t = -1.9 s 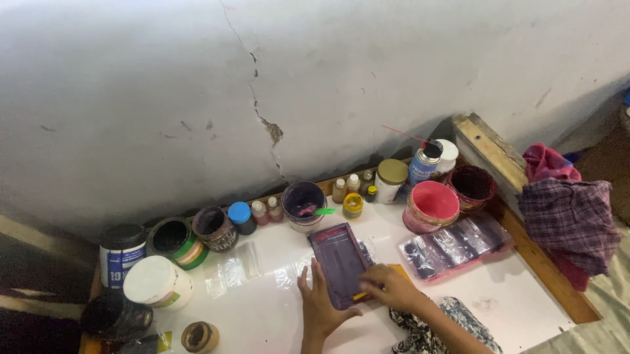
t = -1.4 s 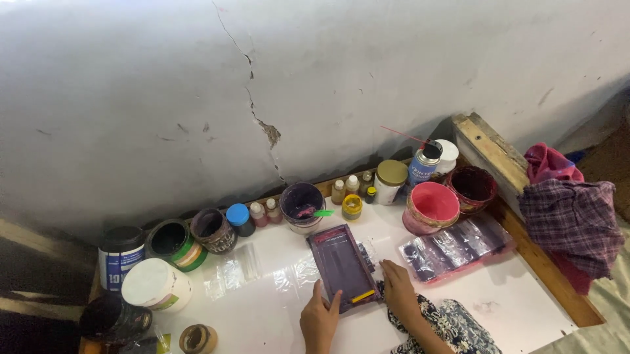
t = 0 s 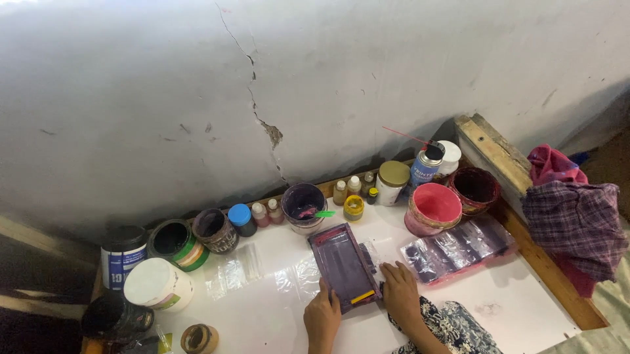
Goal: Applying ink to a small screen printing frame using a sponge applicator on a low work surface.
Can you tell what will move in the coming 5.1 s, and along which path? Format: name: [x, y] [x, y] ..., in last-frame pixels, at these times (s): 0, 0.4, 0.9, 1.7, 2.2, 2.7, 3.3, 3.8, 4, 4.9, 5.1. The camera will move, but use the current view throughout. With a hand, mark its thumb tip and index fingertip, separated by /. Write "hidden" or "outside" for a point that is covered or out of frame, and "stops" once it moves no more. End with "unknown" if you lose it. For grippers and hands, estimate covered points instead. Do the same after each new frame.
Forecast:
purple ink-stained screen printing frame: [345, 266] [344, 264] [318, 281] [324, 277] stops
small yellow ink applicator: [363, 296] [363, 296] [363, 296] [363, 296] [363, 296] [322, 317] [311, 308] [282, 268] [286, 279] [277, 266] [277, 272]
left hand: [331, 295]/[319, 283] [331, 294]/[319, 281] [304, 313]/[293, 299] [312, 304]/[300, 290] [313, 308]/[296, 287] [355, 324]/[307, 278] [352, 314]/[304, 280] stops
right hand: [385, 283]/[383, 266] [386, 284]/[383, 265] [386, 277]/[391, 260] [385, 277]/[391, 257] [381, 280]/[382, 264] [353, 310]/[345, 302] [346, 299]/[344, 299] [327, 262]/[318, 257] [330, 276]/[323, 270] [324, 259]/[318, 252] [326, 267]/[322, 265]

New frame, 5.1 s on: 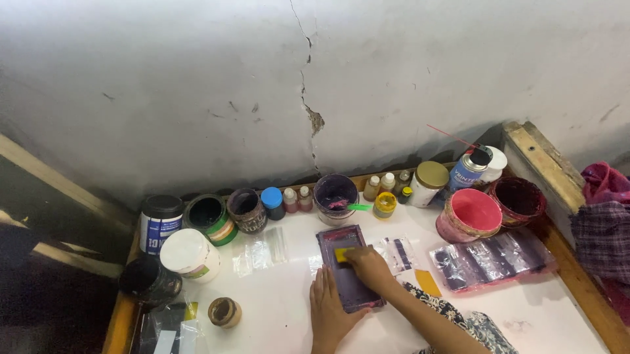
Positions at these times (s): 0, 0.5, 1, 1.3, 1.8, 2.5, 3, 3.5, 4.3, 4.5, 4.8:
small yellow ink applicator: [345, 255] [353, 295] [345, 242] [349, 256] [360, 298] [345, 262] [351, 291] [345, 248] [353, 293] [358, 295] [348, 247]
right hand: [351, 260]/[347, 258] [362, 302]/[355, 296] [352, 246]/[347, 239] [356, 263]/[350, 257] [371, 303]/[365, 301] [352, 270]/[345, 262] [362, 299]/[353, 291] [349, 250]/[341, 244] [365, 303]/[355, 291] [366, 304]/[357, 299] [354, 253]/[342, 244]

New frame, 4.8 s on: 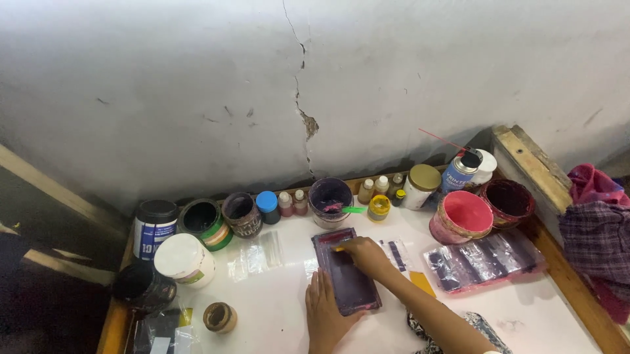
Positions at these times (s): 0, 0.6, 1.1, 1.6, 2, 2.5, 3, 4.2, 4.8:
small yellow ink applicator: [343, 249] [352, 291] [338, 253] [342, 278] [350, 302] [337, 245] [347, 295] [333, 244] [349, 298]
left hand: [367, 313]/[323, 273] [368, 312]/[323, 273] [367, 312]/[323, 273] [366, 312]/[324, 272] [368, 312]/[323, 271] [365, 313]/[323, 272] [364, 312]/[323, 272] [327, 272]/[319, 251] [326, 272]/[318, 251]
right hand: [349, 255]/[337, 247] [363, 302]/[354, 290] [346, 255]/[343, 254] [349, 288]/[341, 276] [361, 306]/[349, 302] [345, 247]/[336, 242] [360, 304]/[349, 292] [339, 248]/[331, 244] [359, 305]/[347, 296]

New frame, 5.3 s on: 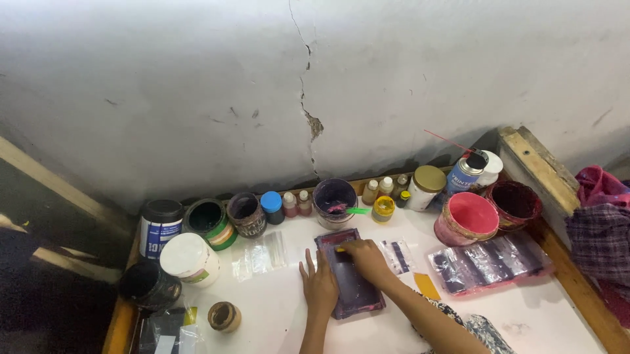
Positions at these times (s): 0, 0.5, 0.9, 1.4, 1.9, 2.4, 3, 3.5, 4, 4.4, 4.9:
small yellow ink applicator: [344, 250] [355, 292] [345, 259] [342, 276] [347, 265] [341, 266] [342, 261] [338, 275] [340, 260] [330, 251] [348, 302]
right hand: [349, 254]/[341, 248] [367, 304]/[358, 291] [354, 262]/[347, 259] [351, 281]/[344, 271] [355, 268]/[349, 263] [350, 274]/[343, 265] [356, 265]/[346, 262] [355, 283]/[347, 274] [357, 265]/[347, 258] [343, 256]/[335, 251] [363, 304]/[354, 298]

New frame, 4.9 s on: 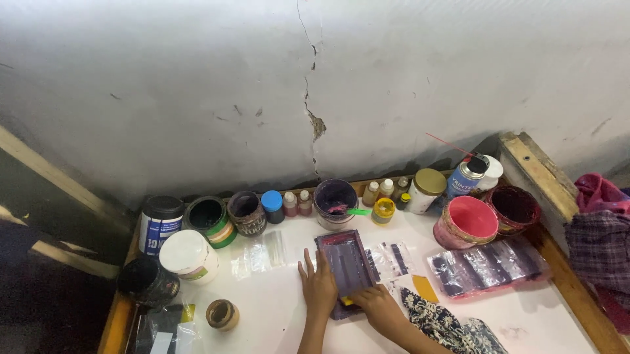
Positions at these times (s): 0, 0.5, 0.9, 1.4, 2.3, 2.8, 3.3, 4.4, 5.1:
purple ink-stained screen printing frame: [348, 274] [348, 275] [348, 275] [348, 272] [325, 282] [328, 282] stops
small yellow ink applicator: [349, 300] [369, 311] [369, 311] [369, 311] [369, 311] [369, 311] [369, 311] [316, 281] [316, 311]
left hand: [330, 274]/[322, 252] [328, 279]/[321, 269] [334, 294]/[327, 289] [330, 292]/[325, 286] [304, 304]/[301, 297] [310, 302]/[304, 296] [312, 326]/[303, 289] [351, 320]/[303, 280] [345, 322]/[304, 280]
right hand: [361, 306]/[351, 299] [372, 299]/[372, 279] [410, 289]/[412, 271] [411, 288]/[413, 270] [405, 285]/[419, 266] [406, 285]/[418, 266] [387, 292]/[396, 268] [330, 281]/[324, 275] [336, 312]/[326, 305]

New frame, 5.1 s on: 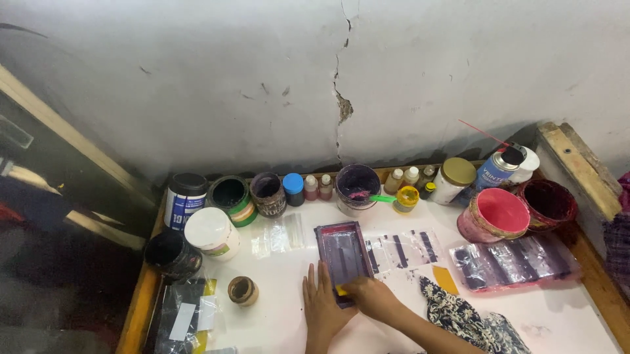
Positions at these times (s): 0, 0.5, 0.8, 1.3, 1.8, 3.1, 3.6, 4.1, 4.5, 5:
small yellow ink applicator: [344, 290] [337, 249] [340, 277] [341, 254] [333, 257] [338, 240] [348, 273] [350, 261] [338, 250] [346, 291]
right hand: [352, 297]/[343, 290] [343, 252]/[336, 247] [350, 285]/[341, 275] [344, 258]/[339, 253] [338, 262]/[331, 256] [342, 241]/[341, 237] [356, 279]/[351, 270] [346, 262]/[350, 270] [340, 254]/[335, 247] [353, 294]/[345, 289]

